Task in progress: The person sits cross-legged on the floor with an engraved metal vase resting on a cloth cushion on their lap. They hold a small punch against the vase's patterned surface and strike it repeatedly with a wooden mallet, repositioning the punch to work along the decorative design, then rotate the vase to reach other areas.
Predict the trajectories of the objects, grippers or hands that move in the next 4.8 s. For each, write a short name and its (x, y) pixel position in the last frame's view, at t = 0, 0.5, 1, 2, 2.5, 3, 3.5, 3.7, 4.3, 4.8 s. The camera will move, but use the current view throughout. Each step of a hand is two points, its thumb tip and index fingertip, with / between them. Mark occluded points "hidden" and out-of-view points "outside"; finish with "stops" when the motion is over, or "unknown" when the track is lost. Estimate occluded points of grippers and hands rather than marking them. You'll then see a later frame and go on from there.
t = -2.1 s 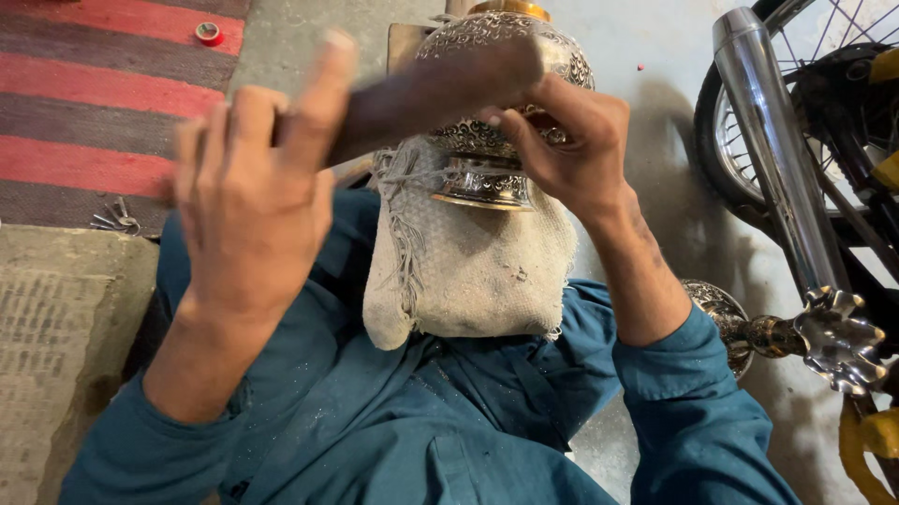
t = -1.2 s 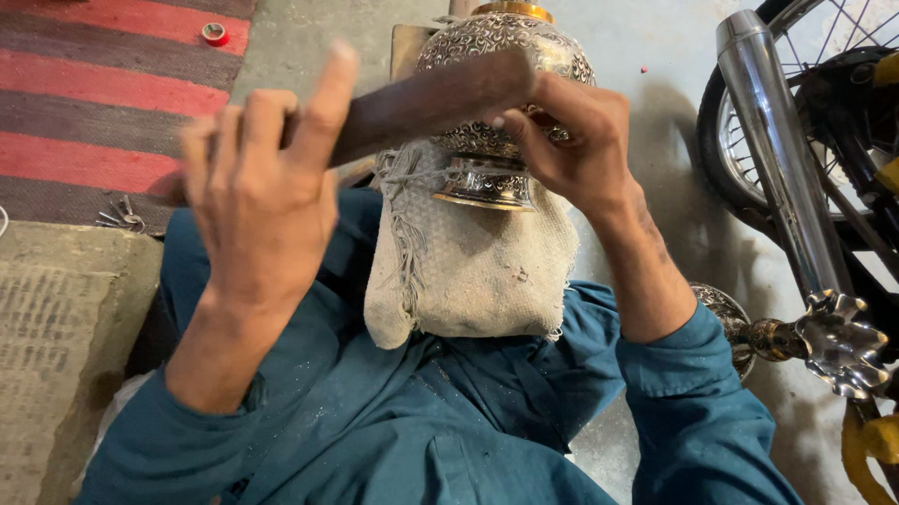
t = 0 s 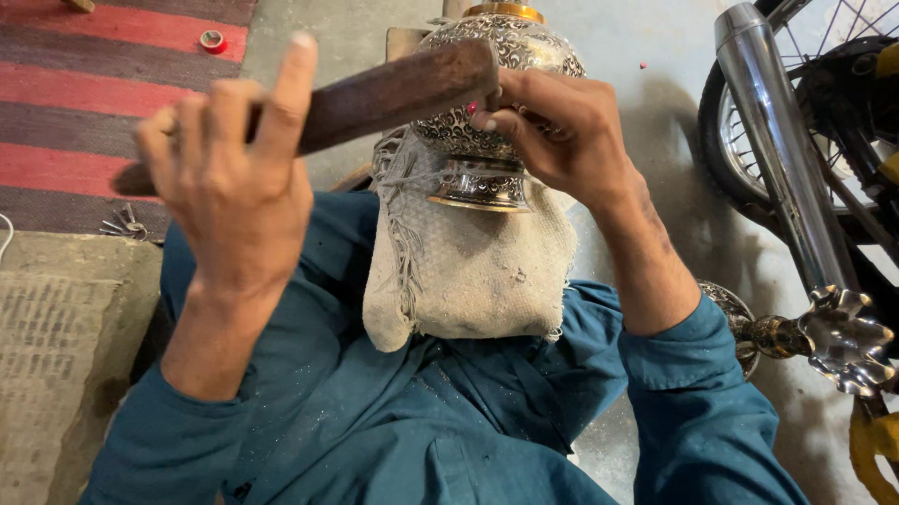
dark wooden mallet stick: (316, 121) (307, 96) outside (441, 12) outside outside outside outside outside outside
small metal punch: (493, 101) (498, 80) (471, 7) outside outside outside outside hidden hidden hidden
left hand: (274, 125)/(290, 47) (280, 117)/(290, 27) (283, 59)/outside (429, 85)/outside outside outside outside outside outside outside
right hand: (486, 117)/(480, 78) (488, 96)/(483, 68) (465, 19)/outside outside outside outside outside outside outside outside

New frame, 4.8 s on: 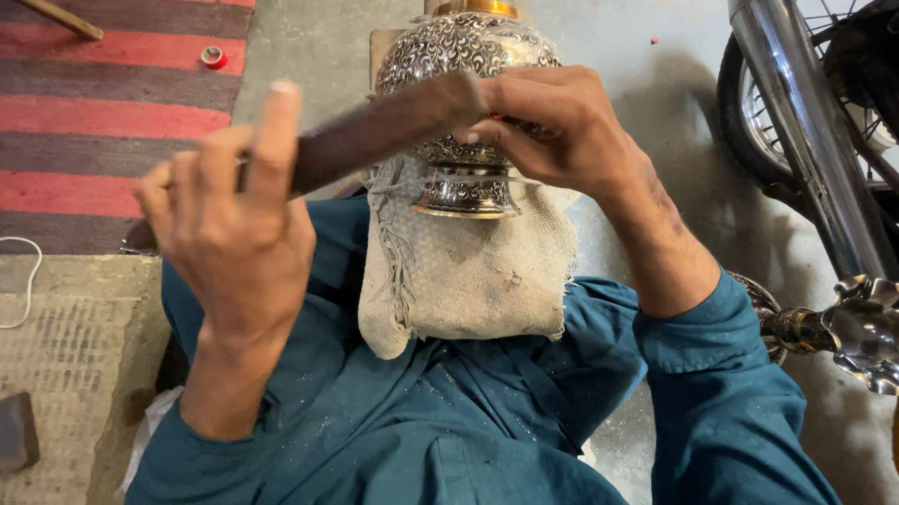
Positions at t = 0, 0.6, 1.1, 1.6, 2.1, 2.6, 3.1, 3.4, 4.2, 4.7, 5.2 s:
dark wooden mallet stick: (316, 159) (329, 144) (288, 159) (277, 107) (176, 113) (332, 176) (413, 108) (420, 18) outside outside outside
small metal punch: hidden (491, 110) (456, 76) (468, 75) (481, 73) outside outside outside outside outside outside
left hand: (264, 161)/(261, 97) (295, 168)/(296, 104) (292, 220)/(249, 133) (236, 144)/(185, 49) (140, 111)/(182, 33) (350, 239)/(316, 164) (419, 183)/(377, 59) (424, 128)/outside (402, 22)/outside (444, 44)/outside (522, 31)/outside
right hand: (466, 135)/(457, 117) (493, 129)/(485, 102) (453, 99)/(442, 65) (432, 96)/(441, 67) (471, 97)/(477, 68) outside outside outside outside outside outside

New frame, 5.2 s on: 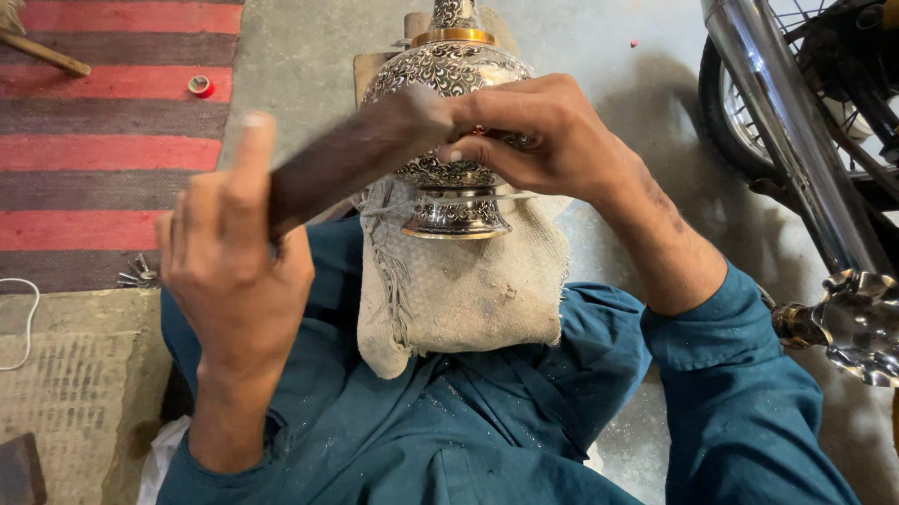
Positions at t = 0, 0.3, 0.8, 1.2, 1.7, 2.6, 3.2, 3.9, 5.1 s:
dark wooden mallet stick: (312, 181) (330, 186) (265, 139) (333, 160) (344, 158) (355, 73) (301, 94) (370, 87) outside
small metal punch: (437, 126) (459, 118) (494, 106) (504, 105) (516, 79) (489, 62) (492, 58) hidden outside
left hand: (273, 217)/(260, 149) (284, 219)/(269, 151) (310, 199)/(232, 105) (299, 181)/(303, 91) (361, 240)/(314, 163) (318, 144)/(298, 6) (248, 127)/(255, 6) (304, 151)/(313, 5) (333, 60)/outside
right hand: (453, 157)/(439, 131) (465, 161)/(451, 135) (492, 132)/(486, 91) (505, 136)/(488, 91) (517, 118)/(504, 66) (498, 101)/(483, 55) (496, 103)/(491, 70) (546, 89)/(535, 46) (633, 5)/outside

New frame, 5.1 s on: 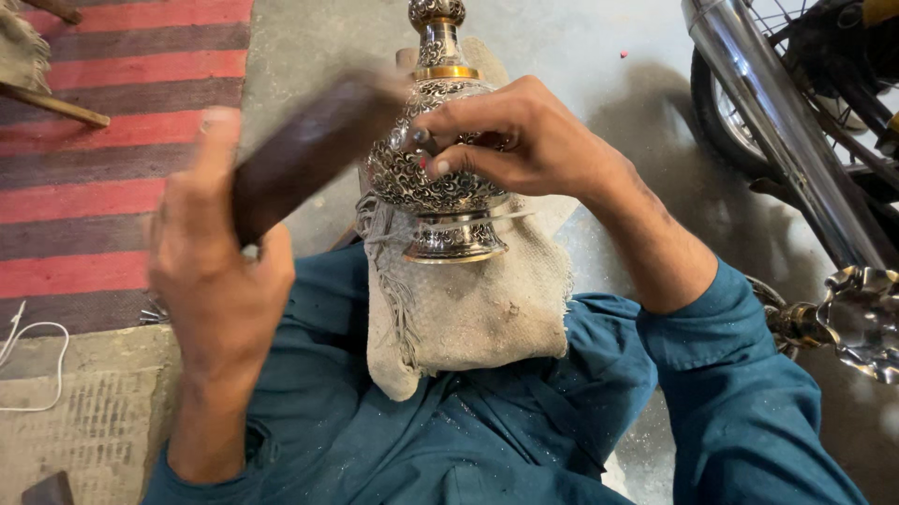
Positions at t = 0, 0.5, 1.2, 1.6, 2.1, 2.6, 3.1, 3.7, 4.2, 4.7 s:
dark wooden mallet stick: (288, 171) (286, 152) (295, 162) (322, 263) (283, 141) outside (362, 4) outside outside outside
small metal punch: (424, 140) (439, 117) (487, 70) (556, 80) (558, 60) (557, 59) (560, 69) (564, 54) (567, 41) (572, 32)
left hand: (256, 210)/(231, 128) (269, 213)/(236, 127) (291, 227)/(255, 137) (409, 294)/(370, 251) (314, 218)/(271, 157) (350, 75)/outside (349, 56)/outside (344, 27)/outside (358, 12)/outside outside
right hand: (438, 163)/(411, 125) (451, 149)/(430, 104) (486, 103)/(496, 95) (541, 109)/(540, 66) (538, 88)/(540, 45) (542, 84)/(544, 39) (541, 85)/(539, 60) (551, 77)/(546, 55) (554, 65)/(550, 42) (563, 57)/(556, 14)

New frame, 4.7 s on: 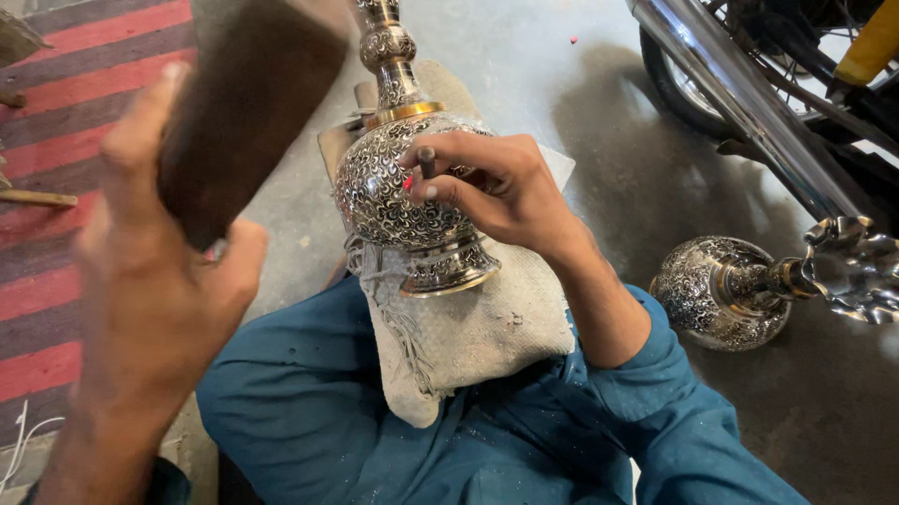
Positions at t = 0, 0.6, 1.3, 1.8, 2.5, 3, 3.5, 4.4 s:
dark wooden mallet stick: (236, 133) (236, 169) (304, 263) (319, 282) (306, 134) (251, 145) (251, 131) (248, 93)
small metal punch: (427, 166) (428, 154) (482, 119) (460, 143) (469, 138) (467, 139) (467, 134) (503, 108)
left hand: (210, 202)/(219, 91) (237, 198)/(230, 102) (330, 305)/(306, 292) (352, 324)/(319, 287) (267, 184)/(291, 72) (241, 166)/(280, 46) (244, 151)/(261, 34) (248, 191)/(203, 92)
right hand: (424, 185)/(410, 156) (422, 178)/(412, 161) (474, 143)/(461, 113) (450, 162)/(445, 134) (460, 155)/(454, 127) (456, 161)/(449, 133) (457, 155)/(449, 123) (492, 126)/(483, 97)

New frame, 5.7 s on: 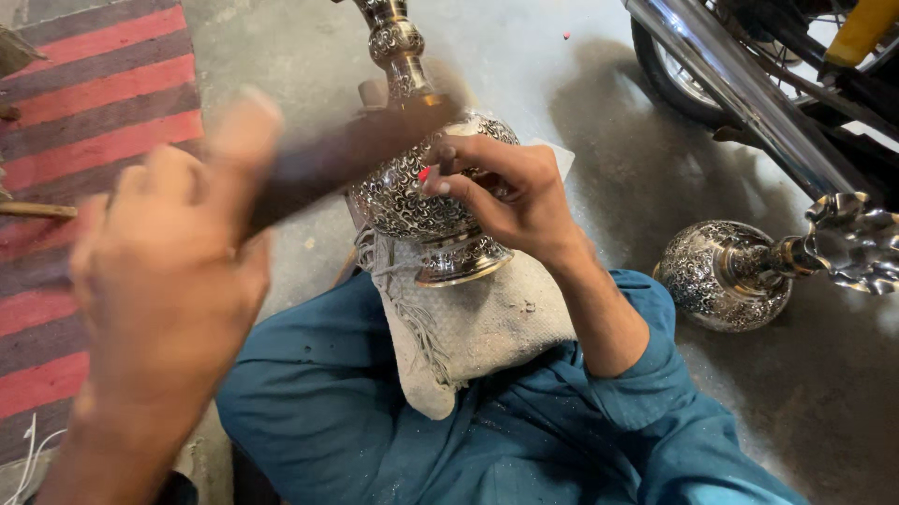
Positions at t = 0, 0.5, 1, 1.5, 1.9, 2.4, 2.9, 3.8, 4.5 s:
dark wooden mallet stick: (288, 182) (343, 339) (356, 339) (368, 338) (378, 337) (329, 320) (334, 251) (332, 242) (313, 226)
small metal punch: (445, 160) (575, 155) (581, 169) (550, 178) (490, 163) (422, 183) (428, 182) stops
left hand: (257, 240)/(253, 120) (349, 383)/(320, 335) (425, 303)/(450, 261) (414, 290)/(458, 253) (387, 364)/(358, 325) (386, 350)/(348, 320) (327, 300)/(291, 246) (314, 263)/(274, 220) (303, 260)/(266, 212)
right hand: (446, 181)/(435, 156) (571, 164)/(572, 146) (578, 170)/(591, 155) (547, 176)/(562, 164) (478, 183)/(480, 153) (427, 203)/(410, 175) (435, 203)/(419, 175) (438, 197)/(428, 183) (438, 197)/(423, 172)

